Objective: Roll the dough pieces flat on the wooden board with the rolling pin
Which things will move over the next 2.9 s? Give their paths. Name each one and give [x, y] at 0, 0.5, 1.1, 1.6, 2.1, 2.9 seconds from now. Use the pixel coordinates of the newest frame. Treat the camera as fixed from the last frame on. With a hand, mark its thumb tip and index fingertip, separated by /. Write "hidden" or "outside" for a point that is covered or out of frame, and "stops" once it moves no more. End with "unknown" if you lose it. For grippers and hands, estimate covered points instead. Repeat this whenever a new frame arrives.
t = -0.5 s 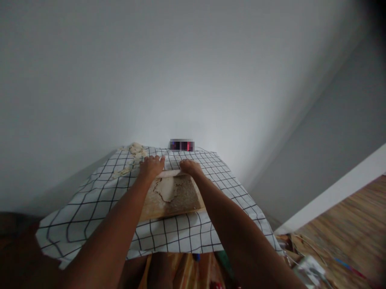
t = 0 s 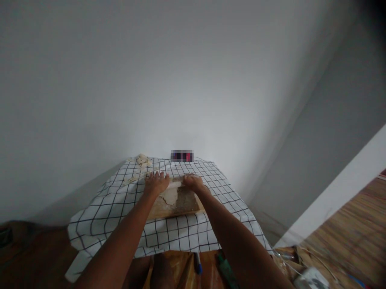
pale rolling pin: [176, 185] [174, 194] [172, 187] [171, 188] [173, 196] [175, 191]
left hand: [167, 176]/[164, 174] [166, 198]/[170, 192] [163, 181]/[162, 173] [161, 183]/[162, 177] [163, 198]/[165, 192] [168, 183]/[166, 179]
right hand: [185, 179]/[184, 181] [187, 190]/[185, 189] [183, 179]/[181, 181] unknown

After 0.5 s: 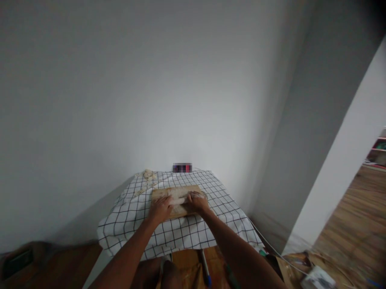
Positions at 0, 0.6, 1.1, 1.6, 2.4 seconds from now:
left hand: [171, 205]/[174, 200] [168, 191]/[167, 185] [166, 192]/[167, 188] [169, 205]/[170, 200] [172, 192]/[170, 189]
right hand: [189, 197]/[187, 197] [184, 188]/[183, 190] unknown

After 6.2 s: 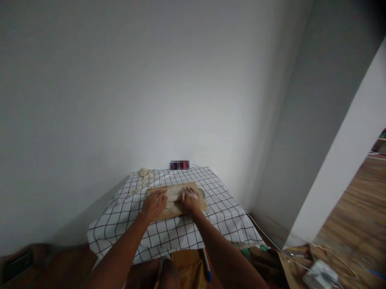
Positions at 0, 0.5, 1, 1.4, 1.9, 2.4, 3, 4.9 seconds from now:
pale rolling pin: [173, 197] [173, 198] [173, 197] [173, 197] [174, 197] [174, 197] [174, 196] [173, 188]
left hand: [164, 196]/[167, 191] [165, 195]/[168, 192] [165, 194]/[169, 192] [165, 195]/[169, 190] [165, 194]/[168, 193] [166, 193]/[168, 193] [166, 194]/[169, 193] [166, 179]/[166, 180]
right hand: [184, 194]/[182, 193] [183, 193]/[183, 195] [183, 193]/[182, 194] [183, 193]/[182, 195] [182, 195]/[183, 196] [182, 194]/[183, 197] [183, 192]/[183, 194] [182, 179]/[182, 181]

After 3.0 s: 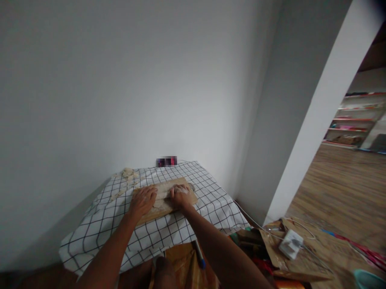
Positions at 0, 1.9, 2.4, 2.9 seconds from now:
pale rolling pin: [162, 195] [162, 187] [163, 191] [164, 197]
left hand: [153, 193]/[157, 192] [153, 178]/[153, 179] unknown
right hand: [172, 190]/[172, 192] [170, 177]/[171, 179] [173, 187]/[171, 188] [174, 194]/[173, 193]

